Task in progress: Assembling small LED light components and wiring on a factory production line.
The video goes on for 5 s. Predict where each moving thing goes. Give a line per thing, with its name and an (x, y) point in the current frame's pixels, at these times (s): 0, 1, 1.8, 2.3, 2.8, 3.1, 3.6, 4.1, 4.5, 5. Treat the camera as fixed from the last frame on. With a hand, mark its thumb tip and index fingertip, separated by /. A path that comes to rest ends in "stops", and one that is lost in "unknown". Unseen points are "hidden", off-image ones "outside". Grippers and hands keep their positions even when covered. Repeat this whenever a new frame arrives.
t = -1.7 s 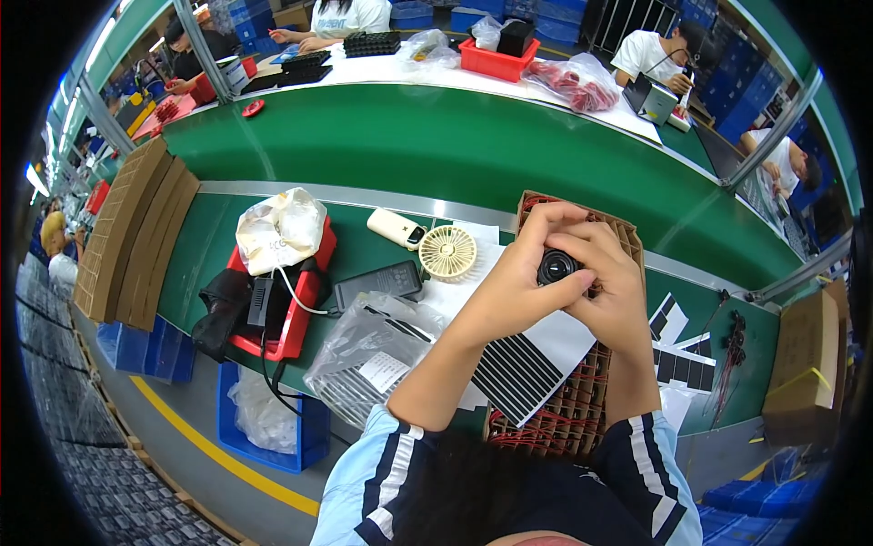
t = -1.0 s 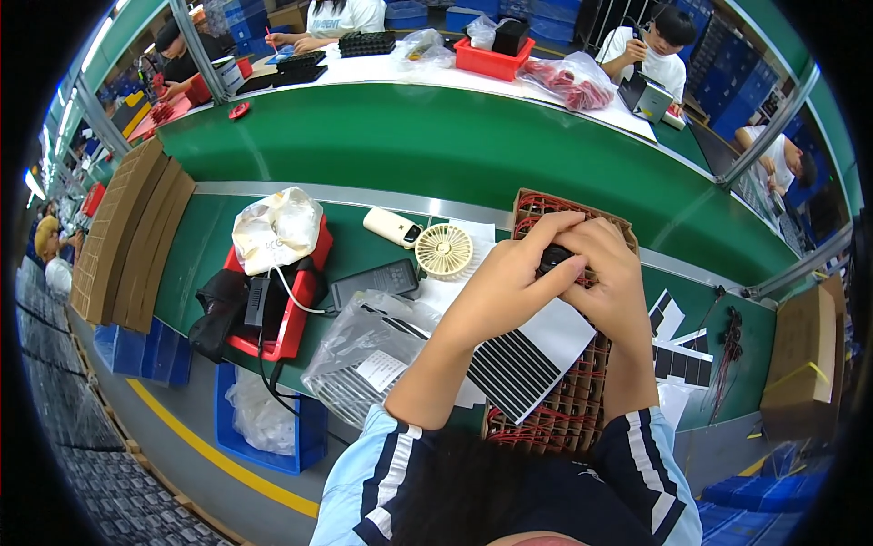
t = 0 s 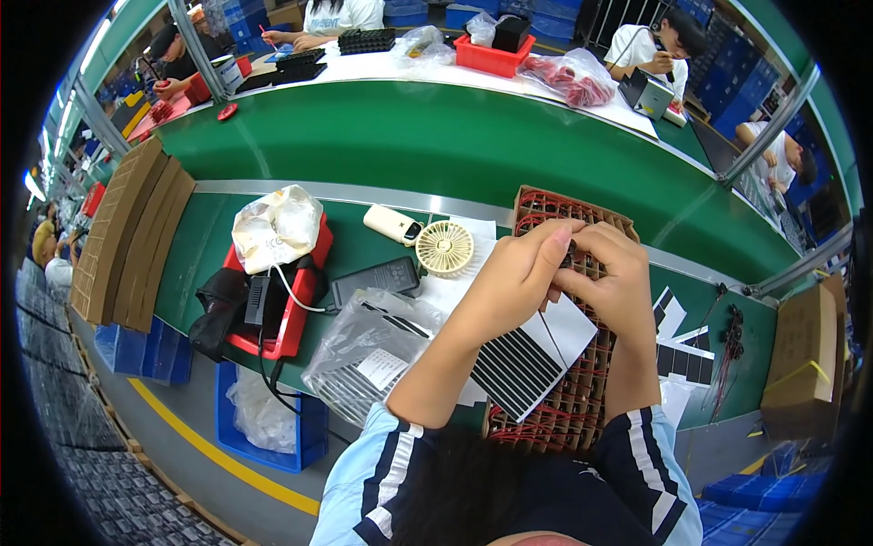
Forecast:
small round black speaker with red wires: (567, 255) (564, 272) (542, 266) (557, 260) (559, 271) (553, 270) (544, 258) (549, 262) (544, 250) (561, 254)
left hand: (566, 231)/(577, 236) (570, 236)/(567, 257) (543, 225)/(547, 270) (584, 277)/(567, 245) (588, 276)/(567, 268) (582, 272)/(563, 267) (578, 258)/(566, 254) (583, 267)/(582, 263) (539, 200)/(565, 240) (554, 207)/(555, 242)
right hand: (558, 274)/(571, 245) (644, 361)/(645, 356) (648, 364)/(653, 369) (651, 356)/(655, 362) (652, 354)/(656, 362) (653, 353)/(657, 360) (654, 353)/(658, 357) (658, 352)/(664, 353) (656, 282)/(657, 282) (585, 267)/(582, 258)

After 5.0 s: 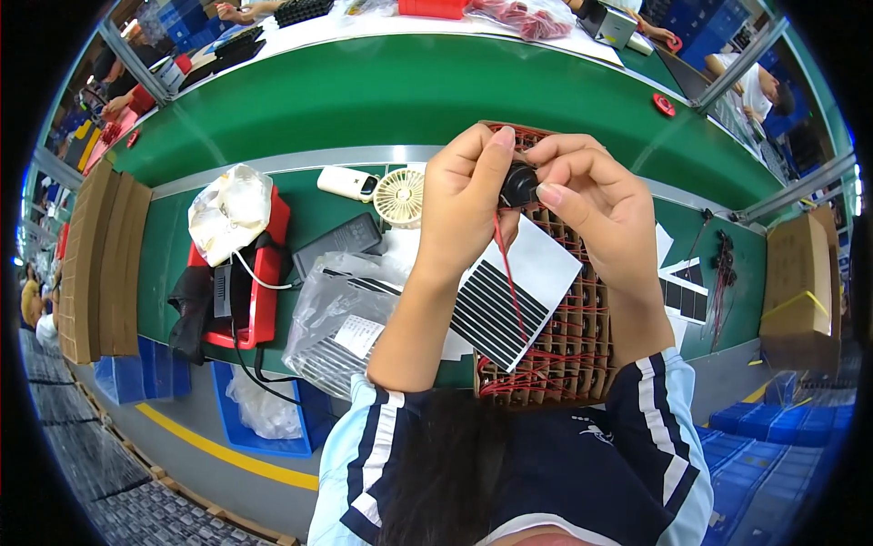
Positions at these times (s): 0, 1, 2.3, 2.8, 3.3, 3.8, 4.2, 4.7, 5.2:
small round black speaker with red wires: (517, 184) (489, 208) (469, 161) (461, 171) (477, 173) (461, 159) (539, 194) (734, 275) (726, 269)
left hand: (500, 132)/(508, 172) (499, 149)/(526, 171) (465, 139)/(478, 127) (468, 149)/(464, 135) (485, 147)/(483, 129) (471, 135)/(467, 119) (504, 158)/(478, 114) (526, 181)/(518, 144) (533, 193)/(532, 170)
right hand: (547, 196)/(542, 186) (521, 217)/(493, 107) (644, 258)/(635, 274) (631, 258)/(622, 271) (626, 230)/(621, 246) unknown

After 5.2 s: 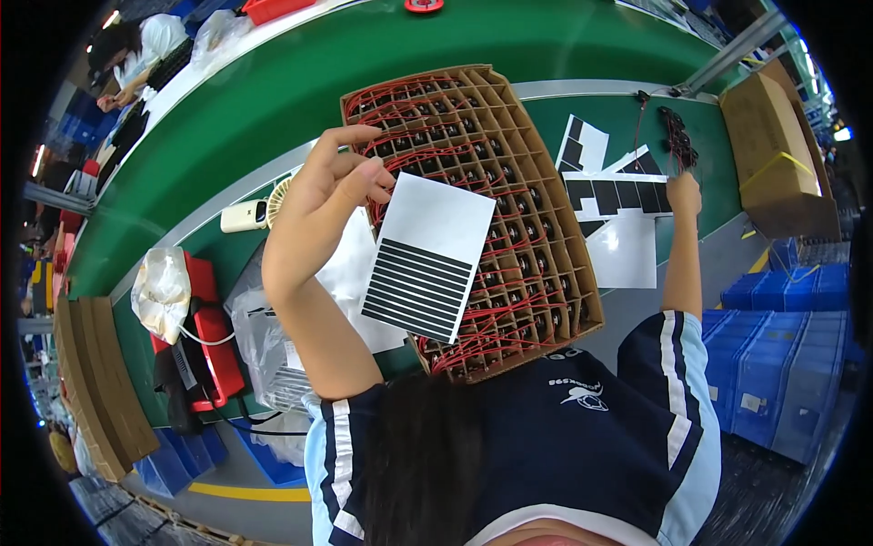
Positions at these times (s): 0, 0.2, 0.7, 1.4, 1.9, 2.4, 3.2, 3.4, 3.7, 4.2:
left hand: (376, 161)/(378, 134) (406, 159)/(405, 136) (424, 190)/(414, 162) (479, 218)/(469, 184) (458, 211)/(452, 183) (446, 189)/(444, 169) (339, 115)/(410, 127) (355, 137)/(413, 141) (358, 191)/(378, 167) (423, 255)/(431, 236)
right hand: (672, 174)/(680, 176) (593, 126)/(598, 110) (465, 102)/(456, 81) (488, 93)/(472, 83) (479, 90)/(472, 85) (480, 73)/(479, 68) (394, 186)/(366, 178) (406, 210)/(380, 203) (456, 188)/(442, 180) (422, 231)/(411, 217)

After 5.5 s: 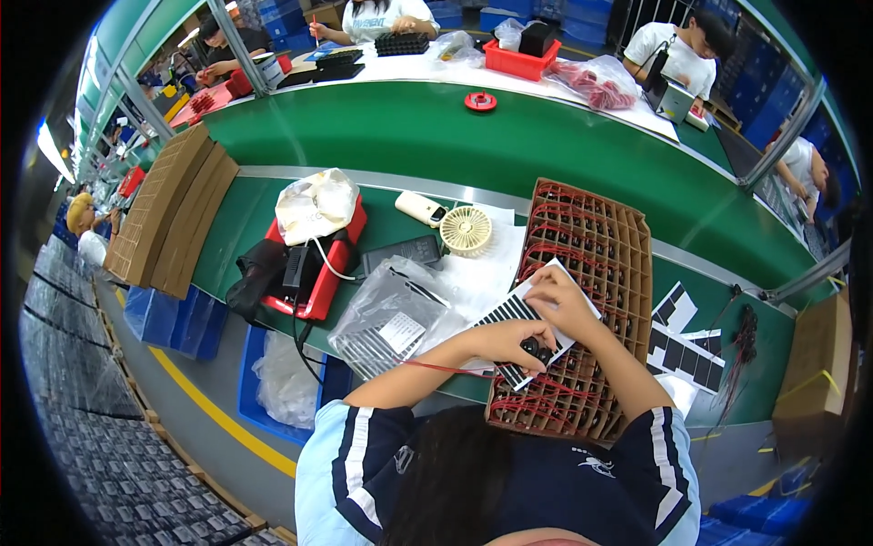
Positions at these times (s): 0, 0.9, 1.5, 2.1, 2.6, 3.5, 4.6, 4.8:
small round black speaker with red wires: (542, 355) (547, 194) (553, 206) (564, 205) (571, 217) (560, 216) (592, 193) (569, 203)
small round black speaker with red wires: (529, 347) (525, 206) (522, 218) (527, 218) (537, 223) (532, 226) (515, 264) (548, 254)
black adhesive foam strip: (527, 304) (581, 217) (576, 221) (577, 218) (582, 222) (573, 219) (601, 205) (580, 215)
left hand: (542, 369)/(552, 350) (557, 202)/(548, 185) (562, 217)/(549, 192) (558, 209)/(546, 190) (562, 219)/(548, 200) (563, 219)/(551, 206) (537, 219)/(536, 175) (566, 205)/(562, 177)
right hand: (536, 301)/(533, 294) (596, 209)/(591, 170) (588, 225)/(585, 216) (582, 231)/(578, 223) (580, 227)/(578, 220) (574, 230)/(584, 210) (590, 212)/(596, 185) (570, 218)/(578, 195)

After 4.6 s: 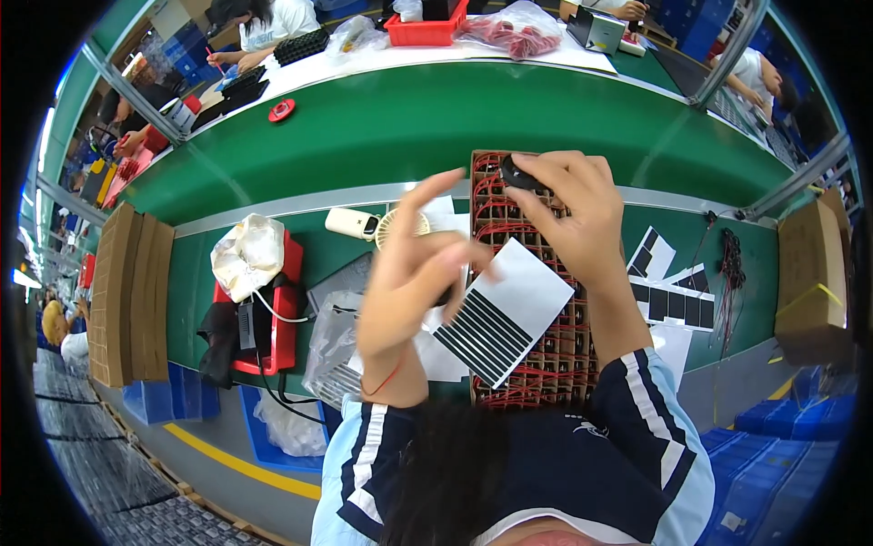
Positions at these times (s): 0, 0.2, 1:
small round black speaker with red wires: (521, 172) (494, 194) (482, 188)
small round black speaker with red wires: (443, 292) (483, 261) (478, 237)
black adhesive foam strip: (535, 184) (511, 206) (518, 209)
left hand: (454, 236)/(444, 173) (488, 202)/(480, 161) (470, 186)/(481, 162)
right hand: (524, 194)/(524, 162) (500, 211)/(502, 183) (494, 214)/(503, 183)

